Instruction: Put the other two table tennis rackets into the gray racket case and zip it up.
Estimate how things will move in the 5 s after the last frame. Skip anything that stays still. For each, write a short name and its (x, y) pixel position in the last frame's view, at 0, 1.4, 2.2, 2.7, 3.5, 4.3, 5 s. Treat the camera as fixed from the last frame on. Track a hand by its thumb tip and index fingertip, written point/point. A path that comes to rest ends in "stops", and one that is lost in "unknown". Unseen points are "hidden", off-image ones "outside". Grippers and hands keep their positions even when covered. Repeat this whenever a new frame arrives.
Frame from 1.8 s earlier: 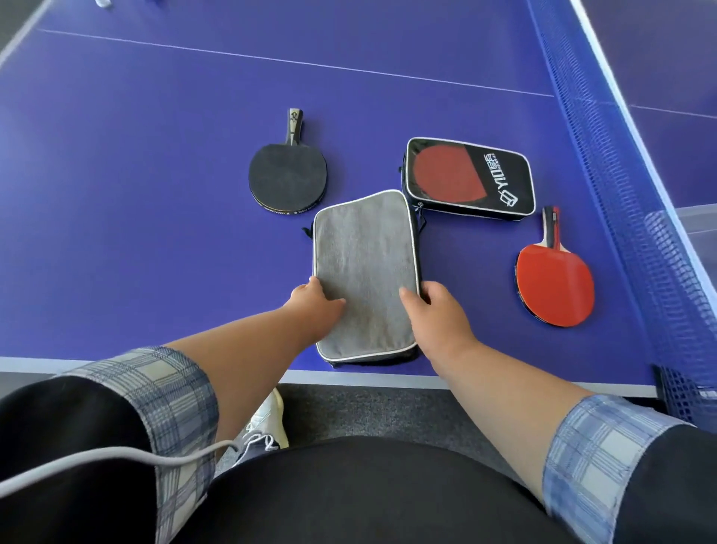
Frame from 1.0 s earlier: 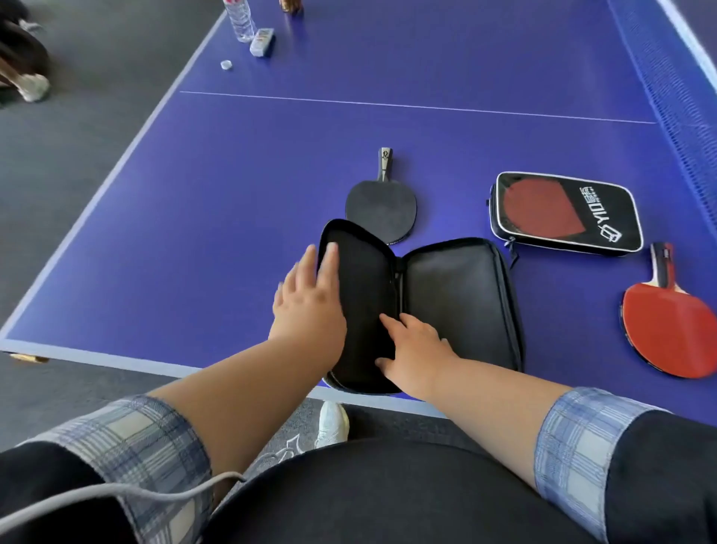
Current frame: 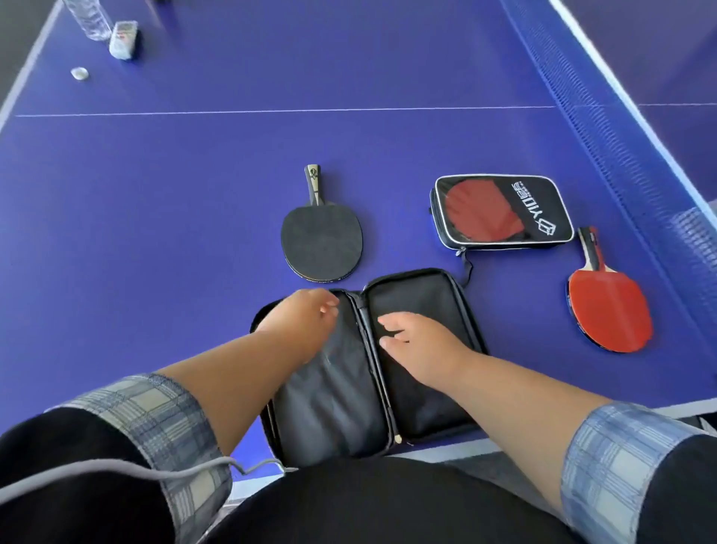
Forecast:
black table tennis racket: (322, 236) (406, 315) (441, 338) (430, 323) (437, 325) (424, 359) (424, 359)
red table tennis racket: (608, 305) (608, 305) (608, 305) (608, 305) (608, 305) (608, 304) (591, 316)
left hand: (330, 307)/(337, 301) (351, 307)/(375, 271) (396, 299)/(391, 279) (405, 299)/(392, 265) (421, 330)/(420, 292) (595, 308)/(555, 288) (581, 301)/(565, 278)
right hand: (382, 340)/(377, 319) (489, 267)/(476, 277) (482, 416)/(475, 392) (446, 382)/(455, 361) (524, 415)/(513, 389) (649, 305)/(655, 295) (632, 286)/(648, 260)

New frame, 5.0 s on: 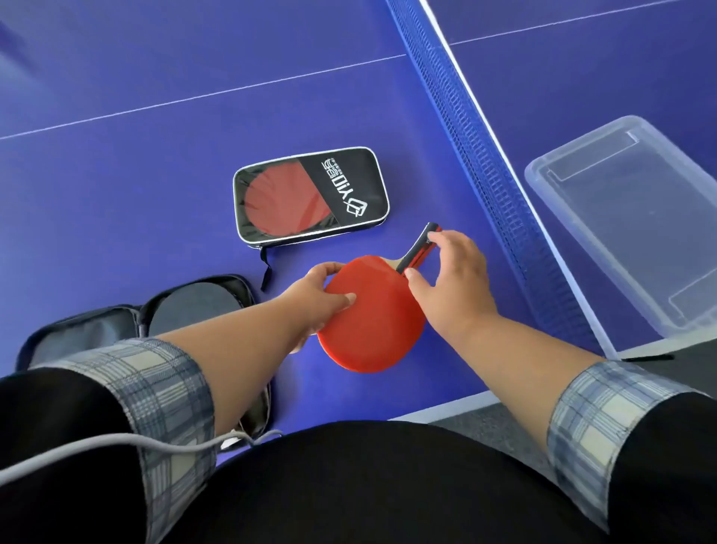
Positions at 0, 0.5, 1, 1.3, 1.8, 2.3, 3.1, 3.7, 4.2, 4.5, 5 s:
gray racket case: (151, 331) (151, 331) (151, 331) (151, 331) (151, 331) (151, 331) (151, 331) (151, 331) (151, 331) (137, 394) (87, 412)
red table tennis racket: (373, 310) (246, 355) (185, 333) (182, 337) (181, 340) (179, 350) (165, 354) (155, 363) (147, 368) (143, 370) (103, 399)
left hand: (355, 295)/(348, 269) (234, 313)/(230, 298) (153, 329)/(160, 307) (151, 335)/(160, 316) (165, 335)/(153, 307) (153, 331)/(150, 313) (153, 340)/(153, 314) (164, 362)/(174, 335) (81, 429)/(49, 398) (44, 472)/(14, 460) outside
right hand: (408, 270)/(432, 235) (267, 318)/(296, 320) (228, 335)/(237, 346) (229, 339)/(235, 351) (195, 393)/(234, 371) (198, 407)/(220, 395) (204, 398)/(227, 368) (228, 376)/(231, 353) (148, 409)/(170, 356) (141, 419)/(159, 356) outside/(6, 442)

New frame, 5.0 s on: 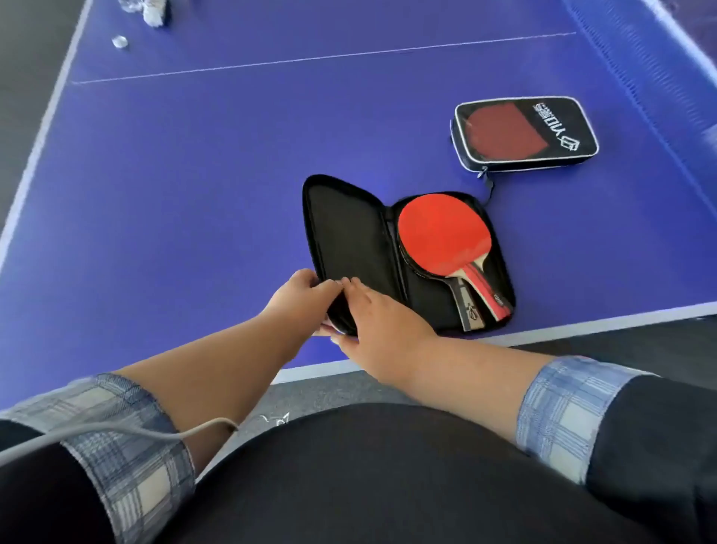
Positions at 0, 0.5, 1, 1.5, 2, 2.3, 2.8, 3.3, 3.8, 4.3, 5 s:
gray racket case: (403, 260) (456, 247) (467, 260) (484, 248) (492, 245) (490, 245) (482, 248) (474, 255) stops
left hand: (335, 283)/(330, 290) (451, 276)/(461, 271) (459, 262)/(466, 236) (487, 263)/(477, 228) (508, 241)/(499, 216) (502, 242)/(496, 215) (499, 242)/(496, 216) (498, 245)/(496, 219) (498, 247)/(497, 219) (490, 237)/(486, 222) (450, 204)/(465, 197)
right hand: (333, 332)/(341, 274) (483, 304)/(493, 316) (523, 309)/(525, 318) (554, 226)/(554, 227) (575, 225)/(573, 240) (550, 298)/(561, 298) (576, 272)/(589, 280) (541, 199)/(548, 203) (488, 192)/(494, 192) (490, 197)/(478, 175) (436, 238)/(467, 210)

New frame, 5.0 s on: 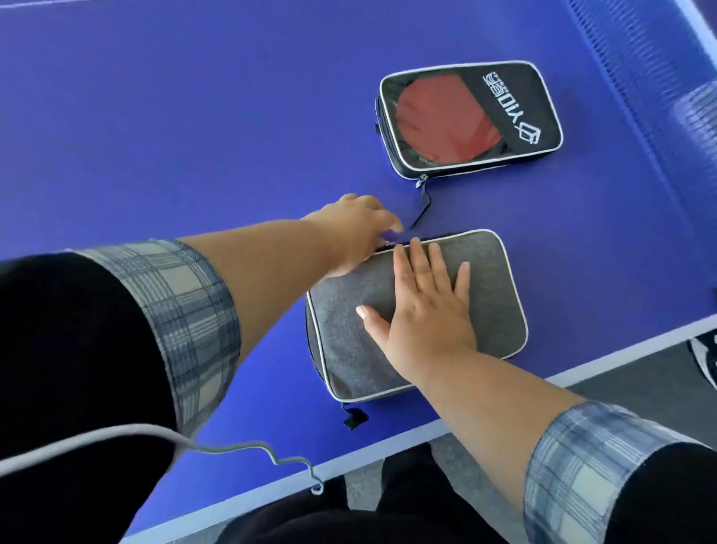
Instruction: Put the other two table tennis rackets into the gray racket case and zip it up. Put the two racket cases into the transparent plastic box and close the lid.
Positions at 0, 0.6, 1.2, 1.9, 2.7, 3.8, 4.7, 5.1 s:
gray racket case: (416, 315) (413, 316) (417, 314) (423, 316) (417, 317) (482, 99) outside outside
left hand: (380, 236)/(400, 223) (356, 235)/(356, 242) (291, 328)/(278, 335) (344, 408)/(335, 409) (355, 342)/(336, 334) (437, 73)/(388, 125) (689, 18)/(556, 90) outside
right hand: (362, 301)/(402, 247) (366, 302)/(390, 251) (365, 303)/(382, 253) (365, 304)/(382, 252) (485, 309)/(503, 292) (549, 73)/(540, 88) outside outside

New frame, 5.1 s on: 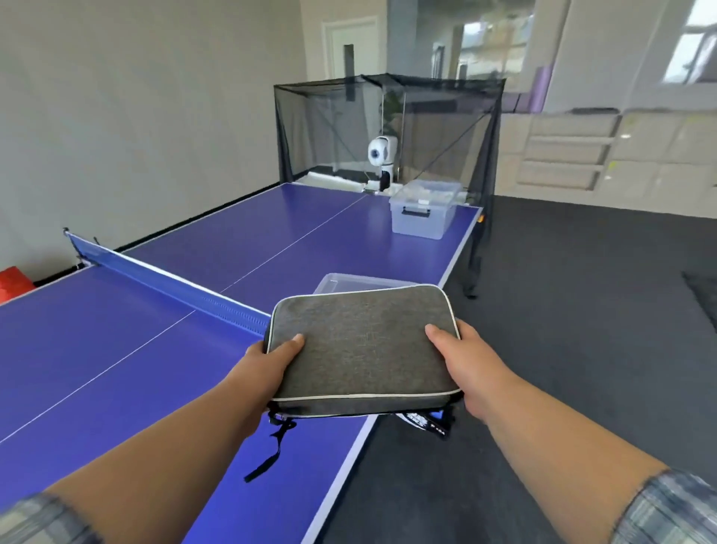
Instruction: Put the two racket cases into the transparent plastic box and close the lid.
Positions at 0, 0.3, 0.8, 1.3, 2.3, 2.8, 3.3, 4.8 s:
gray racket case: (363, 348) (488, 302) (540, 239) (520, 198) (443, 171) (425, 205) (427, 209) hidden
transparent plastic box lid: (364, 284) (364, 284) (364, 284) (364, 284) (364, 284) (364, 284) (364, 284) (370, 307)
left hand: (301, 332)/(280, 342) (438, 287)/(421, 299) (497, 226)/(476, 229) (488, 188)/(473, 192) (427, 176)/(416, 183) (418, 210)/(412, 217) (420, 214)/(408, 219) (422, 298)/(414, 297)
right hand: (426, 326)/(431, 318) (551, 284)/(549, 277) (590, 224)/(594, 215) (556, 186)/(558, 183) (453, 160)/(451, 163) (427, 196)/(422, 199) (427, 200)/(422, 200) (408, 278)/(410, 282)

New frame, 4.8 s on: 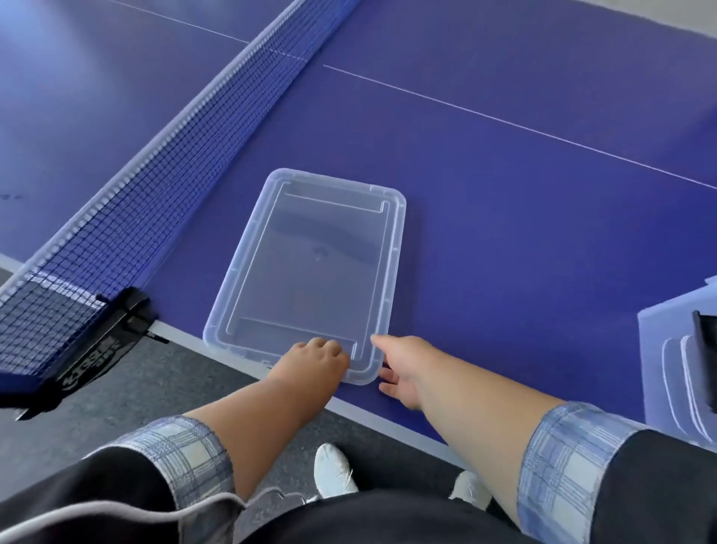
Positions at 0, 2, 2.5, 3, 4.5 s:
transparent plastic box lid: (308, 273) outside outside (700, 375) outside
left hand: (325, 373)/(338, 357) outside outside outside outside
right hand: (369, 337)/(377, 347) outside outside outside outside

